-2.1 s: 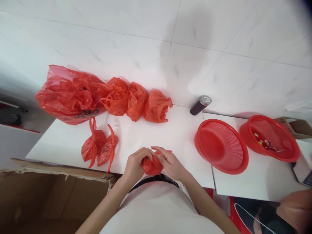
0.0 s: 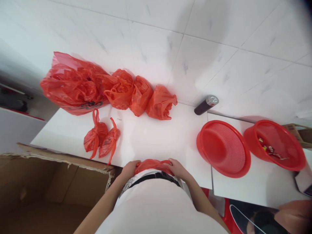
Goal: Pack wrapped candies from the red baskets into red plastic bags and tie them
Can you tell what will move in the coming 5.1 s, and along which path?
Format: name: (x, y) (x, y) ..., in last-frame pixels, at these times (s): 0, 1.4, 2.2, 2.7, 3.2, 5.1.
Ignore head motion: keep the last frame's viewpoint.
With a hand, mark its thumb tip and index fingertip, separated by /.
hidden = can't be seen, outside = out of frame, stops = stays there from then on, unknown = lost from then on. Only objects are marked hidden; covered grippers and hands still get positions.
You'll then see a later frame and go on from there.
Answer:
small red plastic bag with knotted handles: (154, 166) (145, 154) (80, 141) (75, 141) stops
red plastic mesh basket: (275, 144) (275, 144) (275, 144) (275, 144) (275, 144) (252, 127)
handful of wrapped candies: (270, 150) (270, 150) (270, 150) (270, 150) (270, 150) (247, 122)
left hand: (141, 167)/(141, 168) (143, 149)/(143, 150) (76, 136)/(73, 138) (99, 139)/(90, 134) (96, 145)/(91, 137) (182, 118)/(178, 113)
right hand: (165, 163)/(169, 168) (169, 150)/(170, 150) (172, 158)/(172, 158) (170, 159)/(169, 159) (171, 161)/(170, 162) (251, 164)/(253, 161)

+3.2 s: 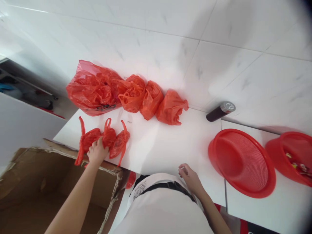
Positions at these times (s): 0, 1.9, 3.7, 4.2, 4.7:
red plastic mesh basket: (292, 159) (275, 142) (232, 159) stops
stuffed red plastic bag: (172, 108) (172, 108) (166, 120) (180, 110) (180, 110)
bunch of crumpled empty red plastic bags: hidden hidden (201, 126) (204, 131) (197, 134)
handful of wrapped candies: (298, 166) (280, 131) (230, 158) stops
left hand: (108, 146)/(104, 137) (193, 125)/(189, 118) (158, 113)/(159, 114) (163, 141)/(160, 138) (169, 147)/(164, 136)
right hand: (180, 170)/(180, 170) (279, 185)/(280, 181) (202, 136)/(204, 128) (204, 133)/(201, 132) (190, 144)/(190, 145)

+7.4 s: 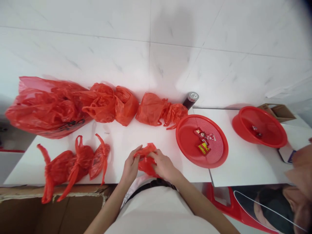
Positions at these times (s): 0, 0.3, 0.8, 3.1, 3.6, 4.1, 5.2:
small red plastic bag: (147, 159) (148, 154) (154, 160) (154, 146) (151, 150) (145, 151) (146, 152)
handful of wrapped candies: (204, 141) (204, 141) (204, 141) (165, 155) (162, 151) (154, 145) (155, 145)
left hand: (139, 152)/(141, 147) (127, 152)/(129, 158) (135, 161)/(138, 165) (144, 153)/(144, 144) (143, 155)/(144, 145) (142, 156)/(143, 146) (129, 153)/(131, 151)
right hand: (153, 164)/(146, 156) (177, 154)/(171, 146) (177, 156)/(173, 150) (163, 145)/(156, 146) (161, 141)/(156, 141) (157, 139)/(155, 139) (157, 138)/(157, 137)

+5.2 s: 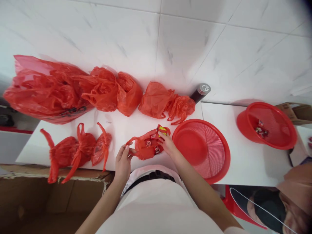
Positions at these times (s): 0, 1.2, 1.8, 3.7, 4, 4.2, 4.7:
handful of wrapped candies: (157, 139) (149, 145) (145, 146) (146, 142) (146, 144) (147, 144) (152, 145)
left hand: (128, 146)/(131, 144) (132, 147)/(128, 139) (128, 147)/(119, 138) (138, 149)/(129, 137) stops
right hand: (159, 132)/(159, 131) (157, 153)/(153, 150) (152, 155)/(151, 148) (150, 148)/(149, 144) (149, 149)/(151, 146) (146, 142)/(148, 138) (162, 149)/(158, 147)

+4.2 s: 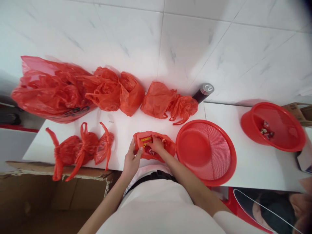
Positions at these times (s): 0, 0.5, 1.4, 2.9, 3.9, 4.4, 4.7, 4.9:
small red plastic bag: (154, 146) (153, 147) (149, 153) (144, 176) (143, 166) (142, 157) (124, 155) (134, 158)
handful of wrapped candies: (149, 144) (154, 145) (146, 154) hidden hidden hidden hidden hidden
right hand: (148, 142)/(150, 138) (164, 149)/(160, 147) (158, 151)/(158, 147) (150, 184)/(140, 168) (147, 153)/(139, 148) (165, 141)/(171, 146) (172, 133)/(173, 136) (144, 154)/(143, 143)

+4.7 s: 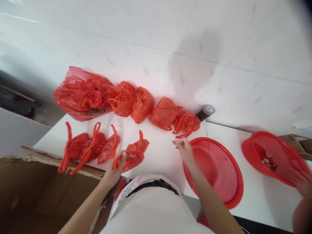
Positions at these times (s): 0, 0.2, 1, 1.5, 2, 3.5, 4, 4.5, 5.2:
red plastic mesh basket: (275, 159) (275, 159) (275, 159) (275, 159) (275, 159) (275, 159) (235, 170) stops
small red plastic bag: (134, 154) (140, 159) (152, 168) (154, 174) (147, 158) (65, 146) (68, 144) (70, 143) (70, 143)
left hand: (124, 153)/(131, 155) (132, 155)/(137, 159) (146, 165)/(145, 172) (153, 175)/(154, 176) (138, 168)/(136, 177) (64, 145)/(63, 147) unknown
right hand: (176, 142)/(177, 145) (149, 157)/(149, 148) (159, 169)/(162, 168) (150, 165)/(155, 165) (164, 139)/(165, 144) (216, 176)/(229, 175) (210, 160)/(212, 155) (186, 134)/(186, 132) (180, 154)/(181, 150)

